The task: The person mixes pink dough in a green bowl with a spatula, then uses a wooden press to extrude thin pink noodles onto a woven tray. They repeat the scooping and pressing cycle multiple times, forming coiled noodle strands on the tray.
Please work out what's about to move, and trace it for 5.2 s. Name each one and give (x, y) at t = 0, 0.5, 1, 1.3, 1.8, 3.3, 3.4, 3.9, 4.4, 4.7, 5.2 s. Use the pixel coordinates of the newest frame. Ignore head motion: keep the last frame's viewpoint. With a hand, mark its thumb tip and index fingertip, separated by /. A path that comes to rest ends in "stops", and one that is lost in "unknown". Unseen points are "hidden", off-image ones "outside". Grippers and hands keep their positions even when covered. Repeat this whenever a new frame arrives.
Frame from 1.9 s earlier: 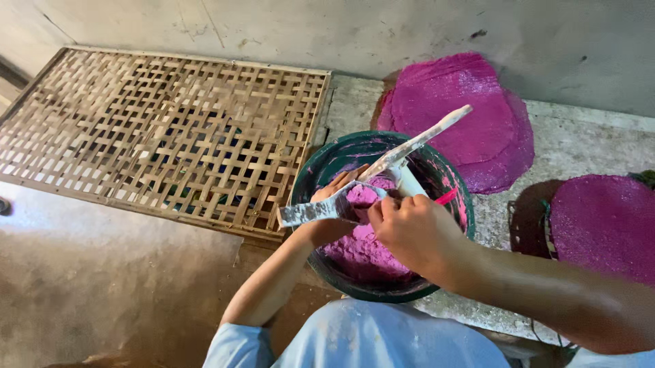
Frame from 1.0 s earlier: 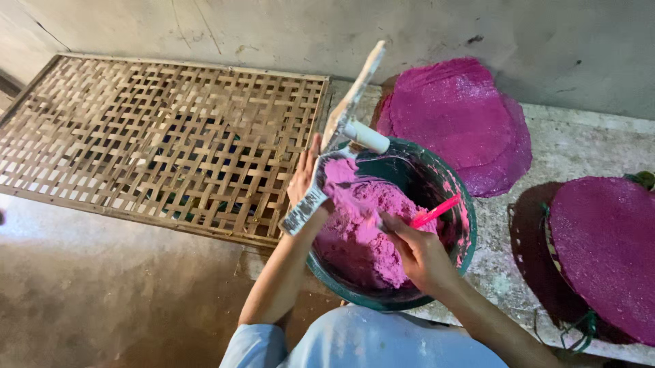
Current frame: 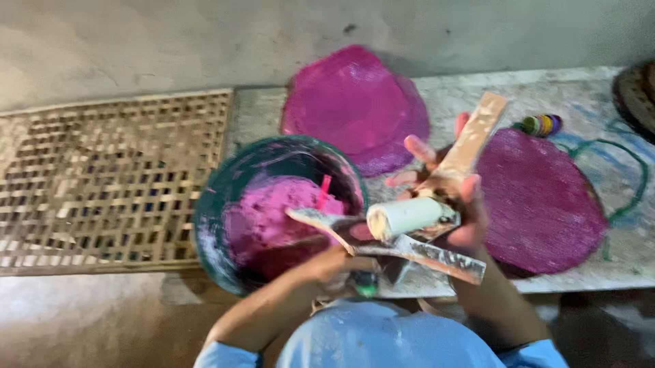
wooden noodle press: (414, 225) (548, 246) (611, 223) (624, 192) (540, 217) (534, 193) (527, 189) (505, 198) (527, 186) (489, 168) (491, 163)
round woven tray with pink mesh liner: (532, 202) (532, 202) (532, 202) (492, 202) (544, 181) stops
left hand: (368, 264)/(384, 240) (526, 272)/(538, 250) (518, 215)/(507, 169) (448, 201)/(413, 176) (451, 137)/(495, 129) (452, 146)/(465, 144) (447, 139)/(463, 136) (455, 204)/(452, 199) (439, 126)/(468, 119) (416, 125)/(432, 127) (416, 119)/(432, 122)
right hand: (479, 186)/(463, 122) (631, 278)/outside outside/(615, 247) outside/(611, 214) (597, 259)/(539, 263) (569, 209)/(577, 242) (565, 204)/(564, 233) (556, 208)/(546, 230) (561, 198)/(548, 235) (523, 179)/(525, 209) (525, 168)/(528, 202)

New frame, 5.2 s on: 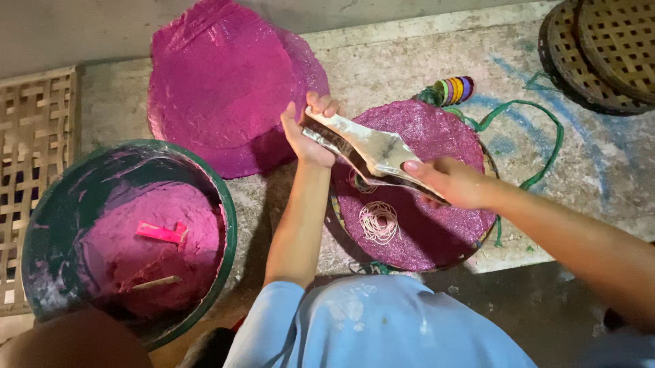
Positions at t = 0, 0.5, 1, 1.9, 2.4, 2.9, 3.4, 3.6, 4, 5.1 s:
wooden noodle press: (379, 155) (382, 142) (415, 127) (484, 156) (467, 159) (402, 192) (357, 189) (350, 188) (344, 189) (351, 189)
left hand: (291, 105)/(311, 108) (322, 112)/(356, 117) (330, 168)/(327, 141) (342, 225)/(332, 207) (393, 215)/(396, 188) (403, 204)/(397, 173) (369, 203)/(356, 176) (366, 204)/(351, 178) stops
right hand: (411, 162)/(422, 194) (413, 152)/(419, 174) (446, 141)/(434, 168) (523, 191)/(471, 198) (510, 202)/(465, 211) (480, 221)/(455, 213) (467, 254)/(458, 234) (468, 251)/(459, 239) (452, 259)/(454, 244) (462, 239)/(454, 230)

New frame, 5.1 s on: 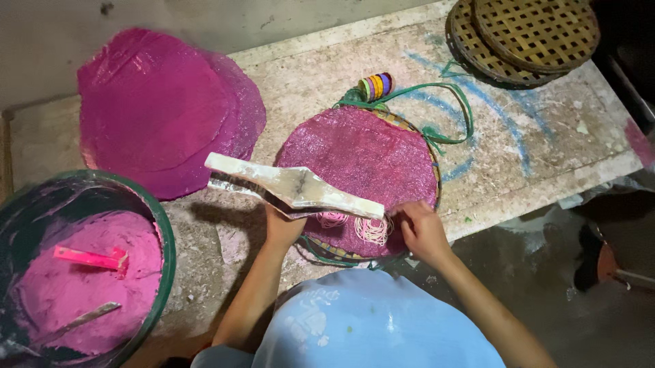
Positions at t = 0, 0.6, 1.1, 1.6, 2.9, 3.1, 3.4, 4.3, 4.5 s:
wooden noodle press: (297, 191) (336, 163) (311, 161) (306, 152) (410, 125) (479, 152) (566, 183) (486, 139) (454, 143)
round woven tray with pink mesh liner: (358, 184) (359, 184) (359, 184) (359, 184) (355, 188) (356, 185) (390, 173) (465, 152) (465, 152)
left hand: (312, 204)/(295, 184) (326, 179)/(324, 146) (218, 140)/(250, 139) (220, 133)/(247, 135) (285, 211)/(279, 192) (290, 204)/(302, 194) (324, 188)/(336, 179) (393, 155)/(365, 133) (372, 97)/(401, 86)
right hand: (404, 220)/(395, 213) (375, 187)/(363, 200) (346, 164)/(360, 188) (333, 154)/(352, 173) (433, 156)/(406, 176) (488, 188)/(449, 187) (569, 217)/(524, 204) (523, 151)/(501, 174) (488, 140)/(479, 167)

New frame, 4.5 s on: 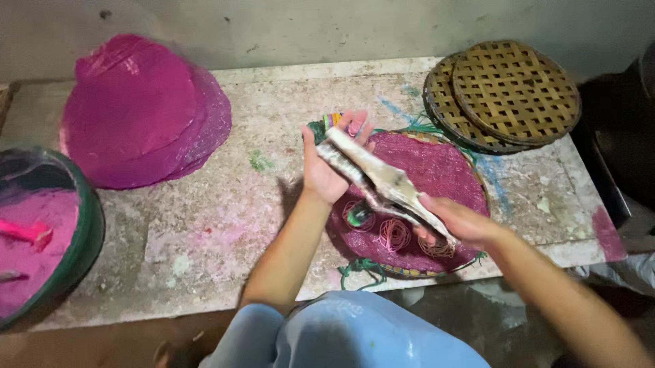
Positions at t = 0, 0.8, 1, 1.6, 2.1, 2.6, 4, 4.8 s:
wooden noodle press: (387, 191) (367, 158) (376, 165) (380, 150) (484, 171) (529, 209) (283, 138) (170, 317)
green bowl of pink dough: (36, 235) (36, 235) (36, 235) (36, 235) (36, 235) (43, 234) (204, 216) (204, 216)
left hand: (305, 131)/(340, 126) (301, 118)/(321, 129) (304, 125)/(323, 135) (346, 138)/(364, 148) (113, 188)/(77, 167) (119, 215)/(111, 200) (87, 315)/(99, 276) (134, 322)/(155, 292)
right hand: (428, 197)/(418, 222) (399, 162)/(401, 179) (403, 166)/(409, 187) (410, 155)/(411, 168) (501, 203)/(472, 213) (540, 251)/(501, 241) (307, 183)/(299, 182) (218, 300)/(229, 283)

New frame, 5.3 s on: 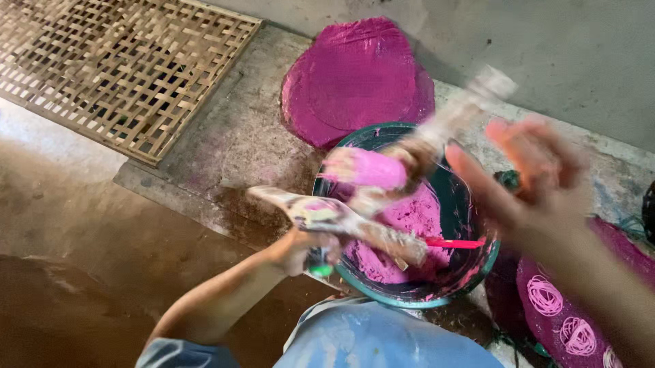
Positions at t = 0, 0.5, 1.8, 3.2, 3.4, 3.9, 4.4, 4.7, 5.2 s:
wooden noodle press: (353, 199) (268, 172) (365, 192) (348, 159) (338, 146) (307, 128) (579, 326) outside outside
round woven tray with pink mesh liner: (592, 302) (592, 302) (592, 302) (592, 302) (592, 302) (592, 302) (592, 302) (592, 302) (606, 310)
flat wooden spatula: hidden hidden (379, 204) (359, 171) (363, 202) (363, 234) (380, 258) (391, 274) (391, 274)
left hand: (328, 240)/(339, 231) (294, 190)/(294, 178) (368, 217)/(368, 185) (346, 161)/(325, 135) (340, 165)/(316, 123) (330, 159)/(327, 142) (504, 341)/(524, 307) outside/(571, 361) (592, 300)/(616, 263)
right hand: (461, 198)/(446, 172) (412, 215)/(410, 202) (406, 215)/(401, 201) (396, 219)/(385, 188) (402, 226)/(395, 201) (396, 252)/(389, 229) outside outside outside

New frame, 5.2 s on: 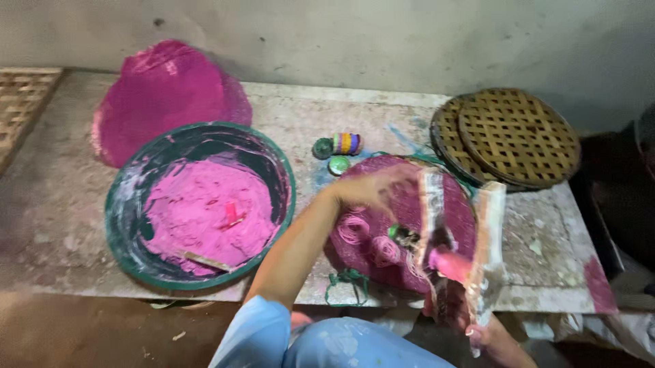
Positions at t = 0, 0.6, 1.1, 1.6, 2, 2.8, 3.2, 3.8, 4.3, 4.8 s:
wooden noodle press: (457, 266) (498, 282) (456, 245) (487, 252) (425, 245) (397, 223) (391, 218) (394, 210) (426, 216) (434, 208)
left hand: (387, 218)/(403, 183) (335, 225)/(331, 213) (343, 260)/(331, 246) (363, 254)/(359, 238) (339, 215)/(342, 186) (327, 172)/(338, 166) (328, 166)/(338, 161) (345, 180)/(363, 192) (354, 206)/(355, 181) (371, 159)/(379, 158)
right hand: (480, 336)/(458, 280) (490, 344)/(471, 297) (467, 300)/(439, 271) (490, 313)/(462, 273) (470, 277)/(429, 279) (428, 234)/(434, 272) (423, 233)/(433, 267) (425, 224)/(422, 238) (460, 235)/(440, 247) (467, 224)/(467, 255)

